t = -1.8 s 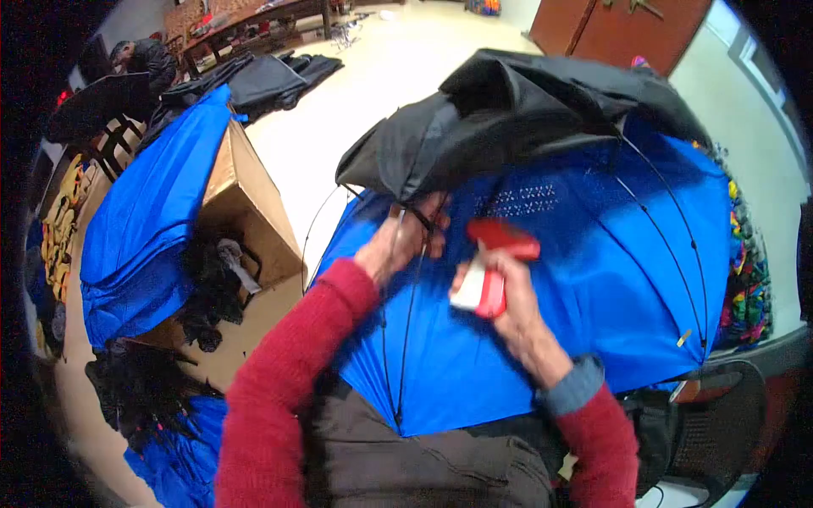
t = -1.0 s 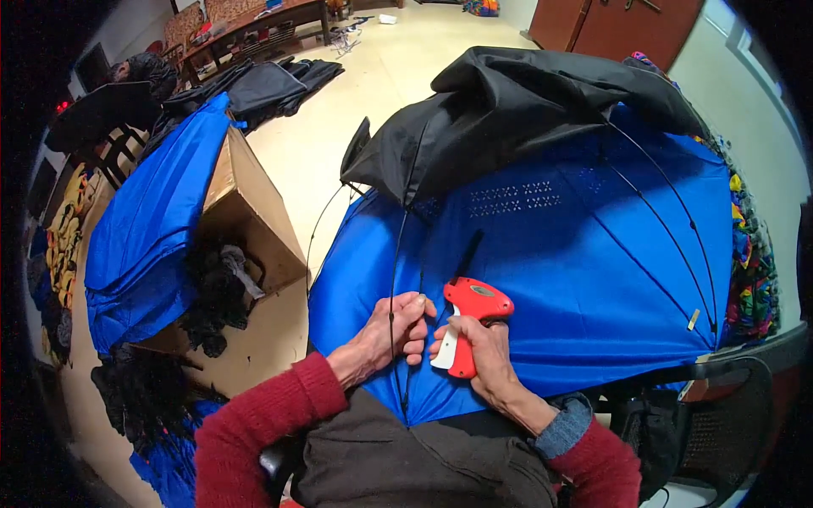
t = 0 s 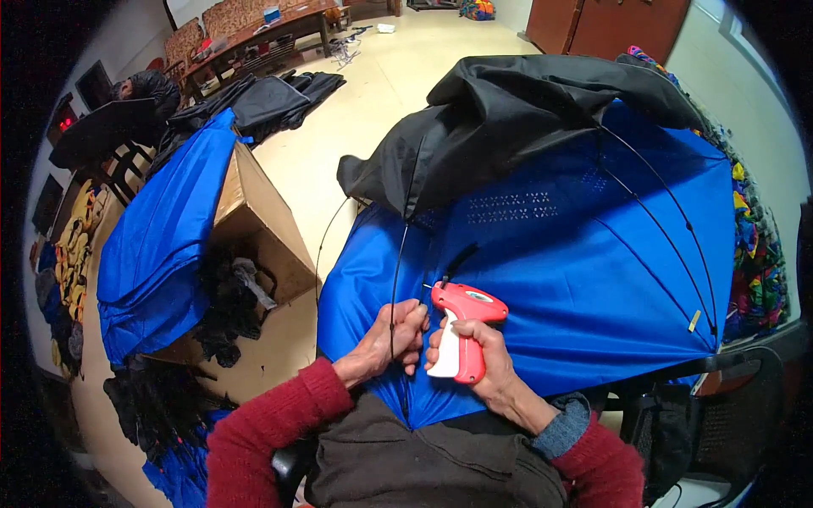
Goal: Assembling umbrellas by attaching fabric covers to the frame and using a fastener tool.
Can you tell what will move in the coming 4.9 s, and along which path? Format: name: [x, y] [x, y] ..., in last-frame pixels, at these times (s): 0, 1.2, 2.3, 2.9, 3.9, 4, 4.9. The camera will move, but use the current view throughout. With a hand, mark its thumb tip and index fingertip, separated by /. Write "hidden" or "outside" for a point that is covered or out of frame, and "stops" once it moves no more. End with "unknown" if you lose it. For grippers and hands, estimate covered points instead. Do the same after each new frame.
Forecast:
red and white tagging gun: [465, 323] [635, 296] [521, 262] [480, 261] [478, 261] [478, 260] [507, 311]
blue and black double-layer umbrella: [523, 231] [544, 190] [516, 263] [512, 264] [510, 271] [510, 271] [538, 240]
left hand: [424, 304]/[425, 327] [324, 204]/[323, 220] [449, 221]/[454, 232] [453, 227]/[456, 247] [446, 229]/[450, 245] [444, 228]/[448, 245] [434, 230]/[452, 246]
right hand: [459, 326]/[442, 323] [643, 326]/[597, 307] [516, 241]/[509, 247] [477, 236]/[472, 236] [472, 245]/[461, 244] [479, 240]/[464, 241] [504, 310]/[489, 306]

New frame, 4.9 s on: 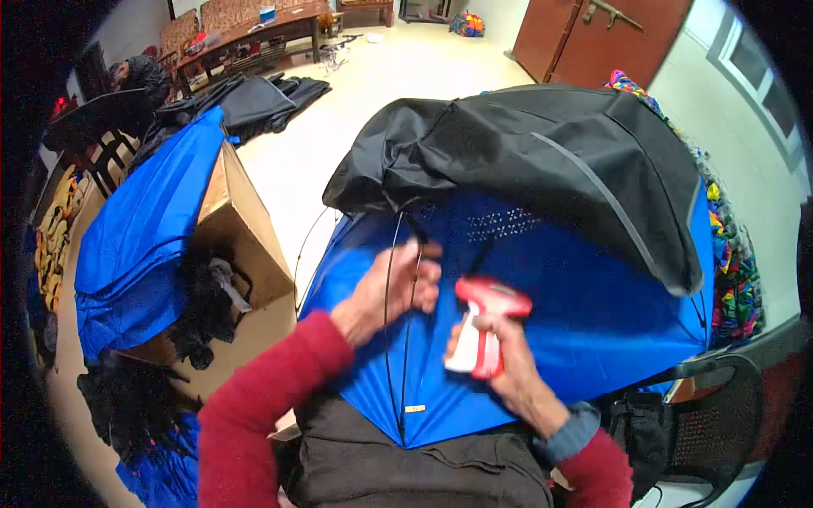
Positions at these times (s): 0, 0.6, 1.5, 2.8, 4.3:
red and white tagging gun: [484, 317] [463, 333] [454, 334] [471, 404] [425, 403]
blue and black double-layer umbrella: [514, 251] [511, 255] [517, 254] [516, 240] [497, 223]
left hand: [417, 238]/[432, 255] [413, 302]/[423, 320] [407, 316]/[406, 340] [290, 223]/[280, 207] [287, 102]/[295, 113]
right hand: [482, 317]/[467, 313] [451, 336]/[445, 333] [447, 339]/[429, 340] [467, 447]/[425, 409] [418, 427]/[395, 398]

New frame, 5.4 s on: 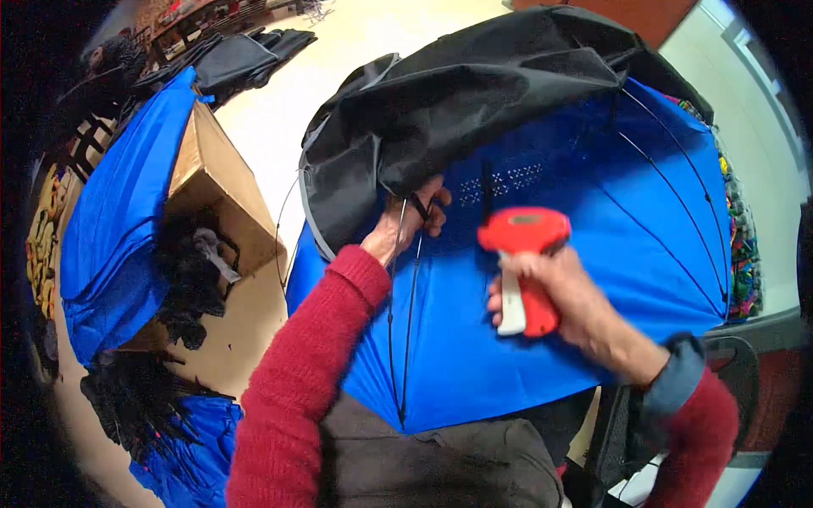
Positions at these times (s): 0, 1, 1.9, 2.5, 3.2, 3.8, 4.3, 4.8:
red and white tagging gun: [525, 258] [465, 203] [466, 202] [466, 183] [488, 280] [464, 295] stops
blue and black double-layer umbrella: [514, 216] [512, 212] [510, 213] [503, 211] [530, 202] [515, 199] stops
left hand: [439, 176]/[441, 187] [429, 177]/[433, 195] [426, 181]/[426, 163] [428, 176]/[429, 184] [395, 235]/[428, 250] [421, 269]/[425, 293] [416, 270]/[418, 296] [414, 271]/[415, 294]
right hand: [509, 264]/[505, 257] [458, 191]/[451, 191] [466, 193]/[449, 192] [457, 178]/[449, 176] [479, 280]/[464, 276] [450, 299]/[443, 298] [453, 303]/[439, 304] [453, 297]/[433, 299]

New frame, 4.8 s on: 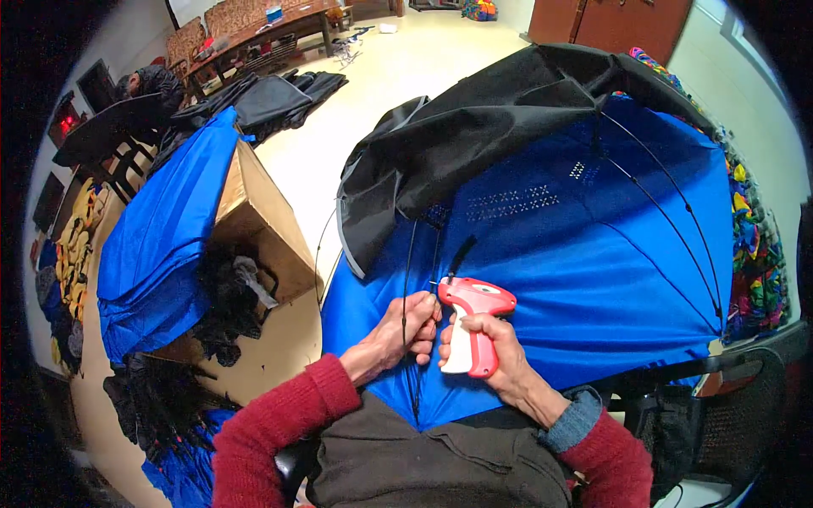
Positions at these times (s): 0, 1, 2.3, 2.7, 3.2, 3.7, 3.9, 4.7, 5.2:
red and white tagging gun: [474, 317] [474, 314] [442, 375] [461, 363] [509, 352] [531, 222] [510, 229] [500, 238] [500, 240]
blue and black double-layer umbrella: [523, 229] [524, 233] [570, 218] [546, 224] [536, 238] [531, 244] [526, 246] stops
left hand: [434, 297]/[435, 318] [435, 298]/[433, 323] [449, 37]/[449, 46] [408, 217]/[415, 231] [477, 216]/[479, 217] [471, 220]/[472, 227] [470, 223]/[472, 224] [466, 217]/[465, 234] [462, 219]/[461, 231]
right hand: [468, 320]/[451, 322] [461, 319]/[453, 320] [428, 379]/[418, 380] [449, 372]/[437, 366] [495, 353]/[488, 354] [519, 214]/[514, 217] [506, 216]/[499, 217] [497, 226]/[487, 226] [496, 229]/[486, 230]

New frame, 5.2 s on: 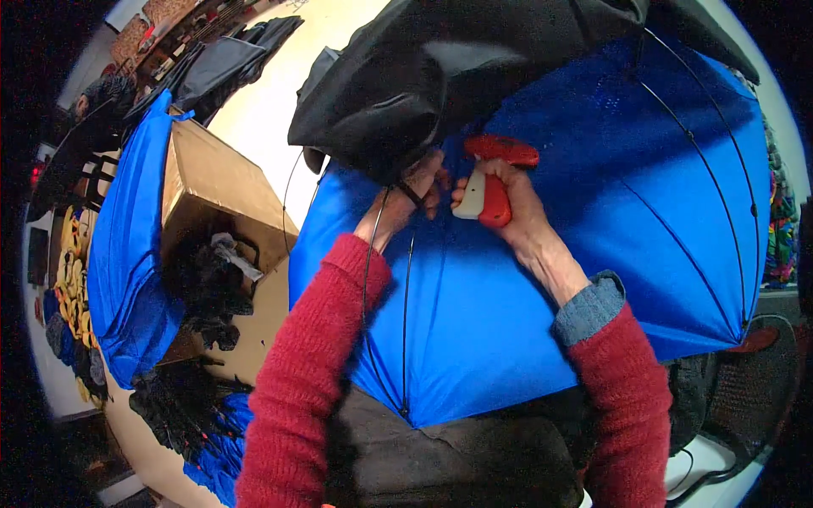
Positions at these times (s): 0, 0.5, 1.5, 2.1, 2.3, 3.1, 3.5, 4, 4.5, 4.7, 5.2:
red and white tagging gun: [492, 175] [489, 178] [482, 175] [490, 155] [494, 159] [478, 289] [483, 293] [472, 289] [465, 283] [460, 281] [463, 288]
blue and black double-layer umbrella: [523, 188] [523, 190] [520, 191] [521, 186] [524, 181] [537, 175] [534, 173] [531, 174] [537, 176] [537, 179] [551, 176]
left hand: [440, 154]/[441, 167] [438, 157]/[438, 138] [437, 160]/[439, 139] [442, 150]/[447, 149] [434, 134]/[439, 156] [416, 263]/[428, 286] [412, 262]/[423, 287] [407, 258]/[416, 285] [405, 264]/[410, 291] stops
right hand: [485, 163]/[473, 163] [485, 166]/[472, 168] [476, 164]/[461, 165] [473, 151]/[470, 155] [480, 157]/[474, 159] [461, 293]/[453, 290] [460, 299]/[453, 296] [461, 290]/[449, 287] [457, 287]/[439, 284] [450, 288]/[436, 287] [444, 299]/[438, 293]

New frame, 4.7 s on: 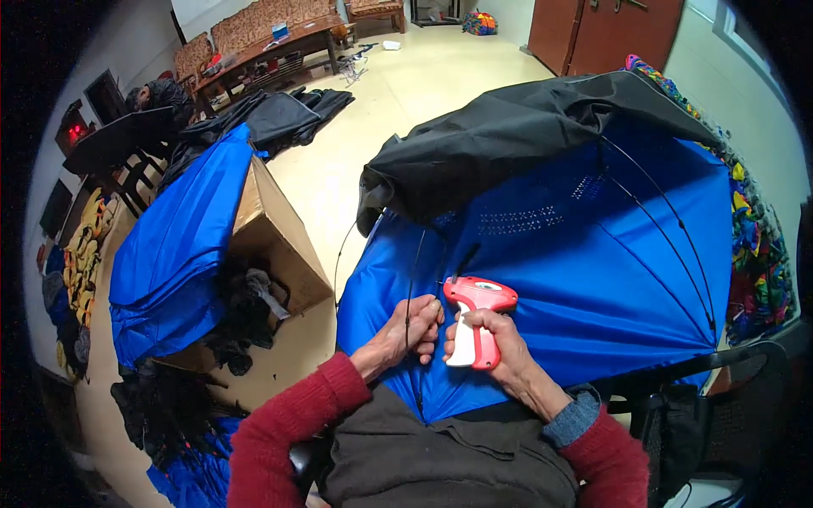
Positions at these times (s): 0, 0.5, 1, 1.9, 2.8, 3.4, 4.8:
red and white tagging gun: [476, 314] [480, 311] [625, 316] [462, 371] [532, 266] [533, 223] [511, 247]
blue and black double-layer umbrella: [533, 244] [541, 238] [536, 218] [549, 229] [528, 255] stops
left hand: [439, 300]/[438, 322] [442, 294]/[442, 316] [316, 209]/[320, 221] [345, 188]/[345, 202] [475, 227]/[479, 222] [485, 226]/[483, 247] [473, 228]/[473, 250]
right hand: [469, 316]/[458, 318] [467, 316]/[462, 316] [616, 358]/[572, 343] [451, 373]/[438, 381] [517, 260]/[516, 266] [524, 218]/[521, 218] [510, 239]/[498, 240]

